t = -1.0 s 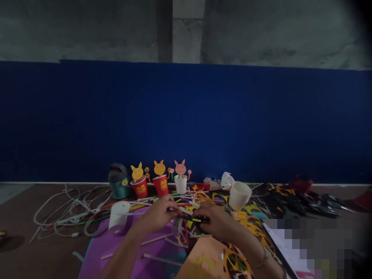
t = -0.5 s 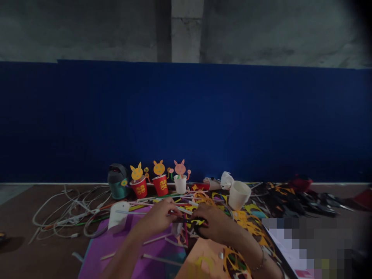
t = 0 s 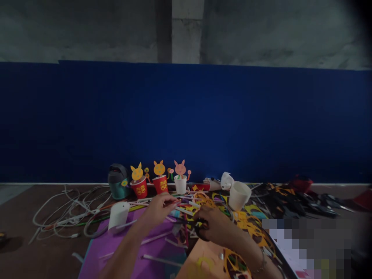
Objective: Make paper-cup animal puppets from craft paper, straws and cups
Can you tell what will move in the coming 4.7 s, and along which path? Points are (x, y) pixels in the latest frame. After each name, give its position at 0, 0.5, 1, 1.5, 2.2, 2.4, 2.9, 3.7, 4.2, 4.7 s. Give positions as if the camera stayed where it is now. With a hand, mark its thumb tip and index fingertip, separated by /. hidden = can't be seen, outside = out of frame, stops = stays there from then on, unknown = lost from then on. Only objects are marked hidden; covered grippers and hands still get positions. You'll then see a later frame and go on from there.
taped bundle of straws: (172, 203) (177, 217) (174, 211) (171, 213) (172, 209) (172, 207) (173, 204) (175, 210) (176, 204) (175, 203)
black-handled scissors: (196, 223) (203, 222) hidden hidden hidden (201, 230) stops
roll of clear tape: (181, 236) (181, 243) stops
left hand: (179, 204)/(181, 204) (181, 199)/(178, 198) (179, 196)/(178, 194) (177, 198)/(176, 192) (173, 190)/(168, 185) (177, 196)/(174, 191) (176, 192)/(173, 187) (182, 198)/(178, 193) (173, 190)/(175, 191) (172, 189)/(174, 191)
right hand: (203, 231)/(193, 221) (209, 225)/(204, 215) (184, 193)/(181, 198) (178, 195)/(176, 201) (173, 211)/(173, 218) (176, 210)/(175, 218) (178, 207)/(176, 216) (178, 209)/(181, 222) (177, 204)/(177, 211) (175, 212)/(176, 222)

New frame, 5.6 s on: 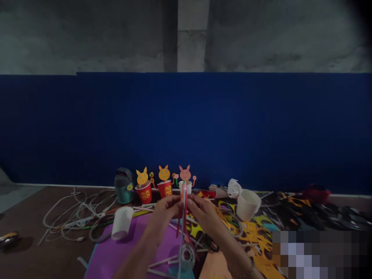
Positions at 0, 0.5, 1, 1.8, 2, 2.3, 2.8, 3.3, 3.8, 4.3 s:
taped bundle of straws: (184, 210) (190, 216) (199, 206) (193, 219) (197, 226) (196, 232) (188, 213) (180, 212) (182, 212) (185, 214)
left hand: (186, 202)/(186, 200) (188, 211)/(188, 211) (147, 191)/(144, 184) (186, 213)/(190, 212) (186, 218)/(189, 220) (182, 216)/(193, 217) (187, 201)/(191, 200) (185, 200)/(186, 201) (186, 202)/(187, 205) (192, 207)/(193, 211)
right hand: (186, 201)/(183, 202) (190, 197)/(191, 200) (207, 187)/(207, 190) (190, 201)/(190, 207) (190, 213)/(193, 219) (190, 223)/(194, 228) (189, 202)/(185, 196) (186, 213)/(185, 211) (192, 211)/(191, 210) (192, 205)/(192, 196)

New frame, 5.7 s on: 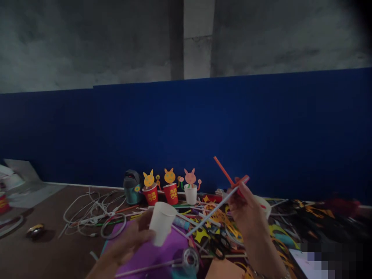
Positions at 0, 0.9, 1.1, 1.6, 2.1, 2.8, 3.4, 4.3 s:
white paper cup with holes: (162, 223) (198, 224) (199, 224) (196, 220) (193, 213) (193, 218) (194, 218) (195, 221)
taped bundle of straws: (228, 196) (222, 203) (220, 204) (204, 207) (198, 199) (203, 201) (207, 207) (211, 208)
left hand: (153, 229)/(159, 210) (200, 244)/(195, 214) (200, 244)/(196, 216) (198, 241)/(196, 209) (195, 227)/(189, 206) (195, 232)/(191, 210) (188, 228)/(190, 210) (192, 237)/(193, 213)
right hand: (241, 183)/(239, 181) (225, 199)/(224, 200) (223, 200)/(221, 200) (203, 206)/(200, 204) (217, 200)/(212, 185) (206, 209)/(199, 209) (209, 224)/(210, 236) (208, 223)/(205, 233)

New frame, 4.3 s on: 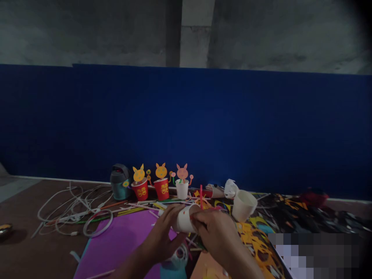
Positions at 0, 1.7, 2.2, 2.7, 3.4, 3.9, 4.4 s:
white paper cup with holes: (187, 219) (190, 233) (183, 216) (184, 221) (178, 217) (180, 218) (177, 215)
taped bundle of straws: (203, 204) (205, 228) (191, 204) (190, 210) (184, 204) (188, 206) (183, 204)
left hand: (182, 233)/(185, 210) (184, 246)/(196, 222) (181, 231)/(181, 206) (184, 233)/(183, 209) (182, 229)/(179, 209) (183, 228)/(179, 211) (180, 226)/(174, 206)
right hand: (199, 219)/(196, 229) (190, 202)/(191, 214) (199, 194)/(197, 204) (202, 219)/(198, 222) (193, 213)/(188, 211) (193, 213)/(185, 214) (189, 214)/(180, 210)

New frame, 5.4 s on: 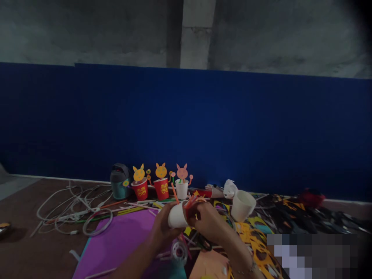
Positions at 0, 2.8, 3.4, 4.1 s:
white paper cup with holes: (180, 215) (183, 204) (192, 217) (187, 215)
taped bundle of straws: (188, 205) (182, 185) (189, 199) (183, 200)
right hand: (192, 220)/(186, 218) (197, 189)/(196, 195) (199, 196)/(199, 203) (197, 201)/(194, 202)

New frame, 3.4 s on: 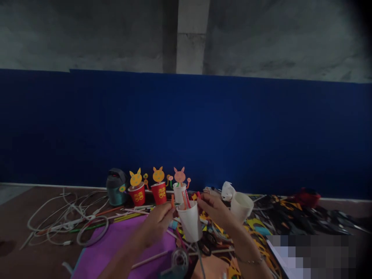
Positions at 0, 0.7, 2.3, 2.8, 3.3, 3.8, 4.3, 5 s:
white paper cup with holes: (190, 222) (184, 221) (174, 203) (164, 196) (163, 195) (174, 206) (174, 205) (171, 202)
taped bundle of straws: (187, 203) (181, 205) (172, 186) (161, 181) (161, 180) (176, 189) (175, 188) (171, 185)
black-handled scissors: (206, 241) (206, 241) (206, 241) (206, 241) (203, 232) (188, 228) (186, 231) (195, 227)
left hand: (176, 209)/(178, 219) (177, 204)/(181, 198) (175, 199)/(174, 193) (166, 192)/(162, 186) (166, 191)/(163, 186) (175, 203)/(175, 196) (176, 202)/(174, 192) (174, 200)/(172, 191)
right hand: (196, 200)/(197, 208) (195, 206)/(192, 206) (195, 203)/(192, 207) (207, 235)/(206, 234) (216, 233)/(205, 228) (198, 244)/(187, 231) (198, 244)/(185, 232) (203, 242)/(197, 230)

